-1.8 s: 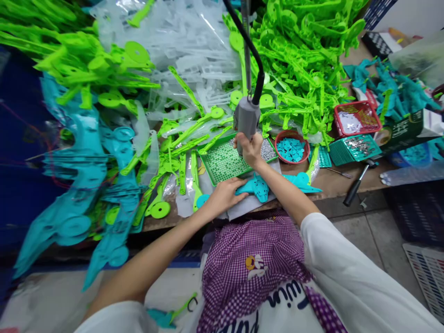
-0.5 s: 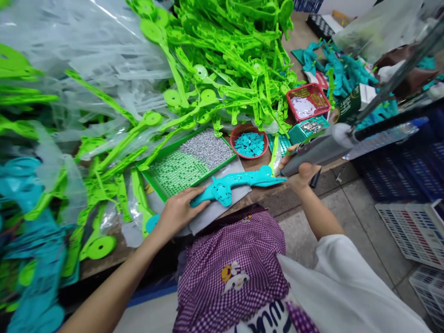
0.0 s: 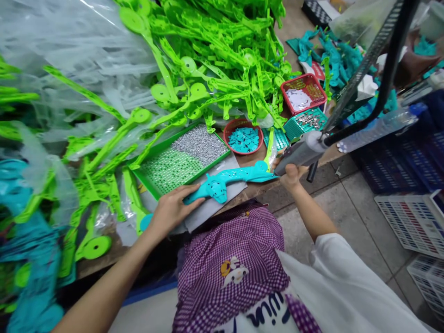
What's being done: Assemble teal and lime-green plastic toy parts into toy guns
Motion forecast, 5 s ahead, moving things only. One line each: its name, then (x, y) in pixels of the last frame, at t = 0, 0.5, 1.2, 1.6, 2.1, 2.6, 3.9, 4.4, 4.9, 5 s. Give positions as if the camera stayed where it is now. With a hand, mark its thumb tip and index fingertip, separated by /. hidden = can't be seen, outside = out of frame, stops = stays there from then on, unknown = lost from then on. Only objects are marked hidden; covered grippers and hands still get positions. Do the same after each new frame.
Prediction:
gray electric screwdriver: (304, 152) (297, 150) (211, 108) (98, 81) hidden hidden hidden hidden hidden hidden
teal toy body with lime-green arms: (216, 186) (216, 185) (217, 189) (218, 187) (220, 188) (216, 188) (205, 177) (206, 172) (215, 190) (213, 193)
left hand: (204, 199)/(202, 189) (205, 198)/(202, 189) (196, 196)/(194, 184) (209, 141)/(199, 112) (144, 187)/(118, 169) (113, 259)/(152, 252) (132, 226)/(123, 218) (125, 221)/(119, 212) (164, 244)/(141, 241) (163, 242)/(135, 238)
right hand: (288, 166)/(274, 161) (287, 162)/(272, 162) (229, 139)/(230, 122) (270, 172)/(272, 173) (275, 176)/(284, 183) (276, 173)/(284, 178) (287, 146)/(301, 160) (266, 159)/(260, 153) (261, 183)/(259, 179) (257, 166)/(255, 164)

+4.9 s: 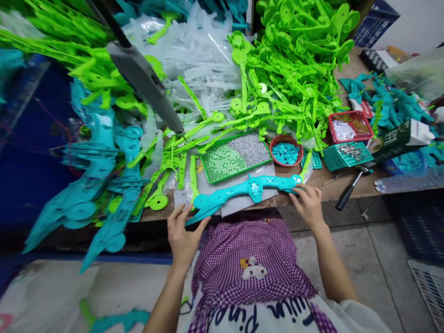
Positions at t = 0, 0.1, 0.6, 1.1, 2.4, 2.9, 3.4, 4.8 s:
left hand: (205, 216)/(191, 208) (204, 215)/(187, 204) (205, 201)/(199, 190) (205, 202)/(199, 196) (265, 187)/(265, 177) (232, 199)/(236, 188) (231, 199)/(236, 188) (192, 207)/(194, 198)
right hand: (294, 193)/(292, 190) (298, 177)/(295, 175) (338, 130)/(336, 132) (344, 129)/(347, 126) (294, 179)/(293, 177) (277, 178)/(275, 175) (275, 179)/(274, 175) (216, 215)/(217, 214)

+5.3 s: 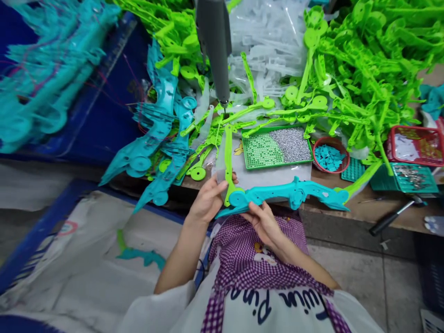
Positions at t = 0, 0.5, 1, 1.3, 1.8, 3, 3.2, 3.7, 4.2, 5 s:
teal toy body with lime-green arms: (296, 191) (300, 183) (301, 184) (302, 183) (289, 182) (291, 178) (296, 181) (294, 185) (288, 191) (287, 199)
left hand: (230, 182)/(232, 174) (227, 191)/(221, 175) (215, 183)/(221, 179) (218, 180)/(223, 177) (202, 170)/(211, 168) (288, 203)/(284, 201) (346, 215)/(336, 208) (351, 215)/(336, 203) (257, 210)/(260, 204) (239, 194)/(236, 190)
right hand: (250, 203)/(250, 197) (255, 195)/(256, 194) (254, 192)/(252, 191) (257, 191)/(252, 192) (311, 200)/(306, 197) (405, 164)/(381, 174) (411, 167)/(387, 177) outside/(406, 204) (408, 203)/(386, 199) (372, 189)/(363, 191)

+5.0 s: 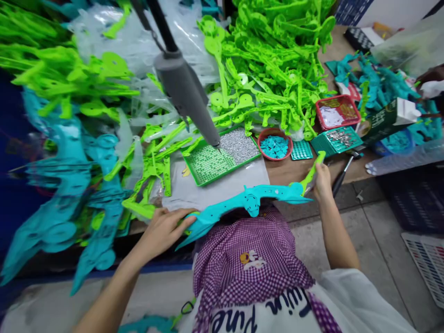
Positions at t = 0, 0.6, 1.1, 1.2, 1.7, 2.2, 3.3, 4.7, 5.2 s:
teal toy body with lime-green arms: (250, 199) (248, 191) (242, 194) (245, 196) (249, 198) (249, 187) (244, 192) (262, 188) (265, 186)
small black-handled hammer: (345, 171) (345, 171) (345, 171) (345, 171) (364, 183) (305, 193) (320, 195) (259, 204) (260, 199)
left hand: (196, 216)/(198, 212) (181, 219)/(180, 200) (201, 209)/(210, 196) (200, 210)/(211, 198) (212, 213)/(220, 199) (214, 205)/(220, 193) (208, 208)/(216, 195) (183, 239)/(171, 219) (178, 235)/(175, 229)
right hand: (318, 160)/(315, 164) (328, 171)/(331, 169) (337, 176)/(336, 185) (345, 171)/(347, 178) (359, 185)/(361, 186) (307, 206)/(301, 203) (323, 204)/(316, 205) (265, 214)/(263, 216) (266, 209)/(265, 211)

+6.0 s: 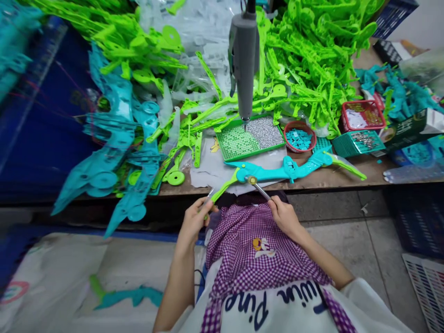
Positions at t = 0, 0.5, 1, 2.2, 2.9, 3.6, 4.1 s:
teal toy body with lime-green arms: (290, 169) (290, 170) (288, 171) (285, 163) (290, 158) (278, 159) (271, 173)
small black-handled hammer: (264, 193) (263, 193) (248, 194) (296, 195) hidden hidden (332, 141)
left hand: (216, 200)/(212, 202) (215, 200)/(213, 201) (213, 202)/(211, 200) (184, 191)/(189, 189) (177, 184)/(186, 177) (200, 185)/(191, 170) (216, 183)/(210, 179)
right hand: (271, 203)/(269, 206) (269, 201)/(268, 206) (259, 200)/(261, 203) (306, 204)/(305, 203) (302, 145)/(296, 143) (277, 162)/(276, 158) (274, 170)/(275, 164)

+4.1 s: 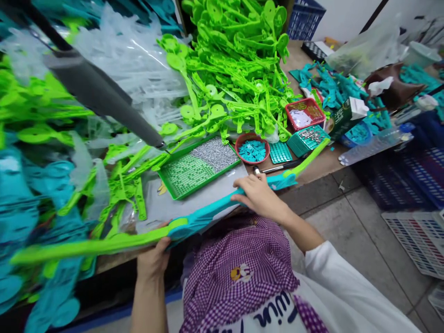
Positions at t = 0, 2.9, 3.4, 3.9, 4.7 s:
teal toy body with lime-green arms: (232, 200) (232, 192) (233, 191) (235, 192) (230, 194)
left hand: (170, 236)/(165, 230) (164, 225)/(160, 226) (166, 224)/(160, 226) (166, 225)/(163, 226) (164, 229)/(168, 225)

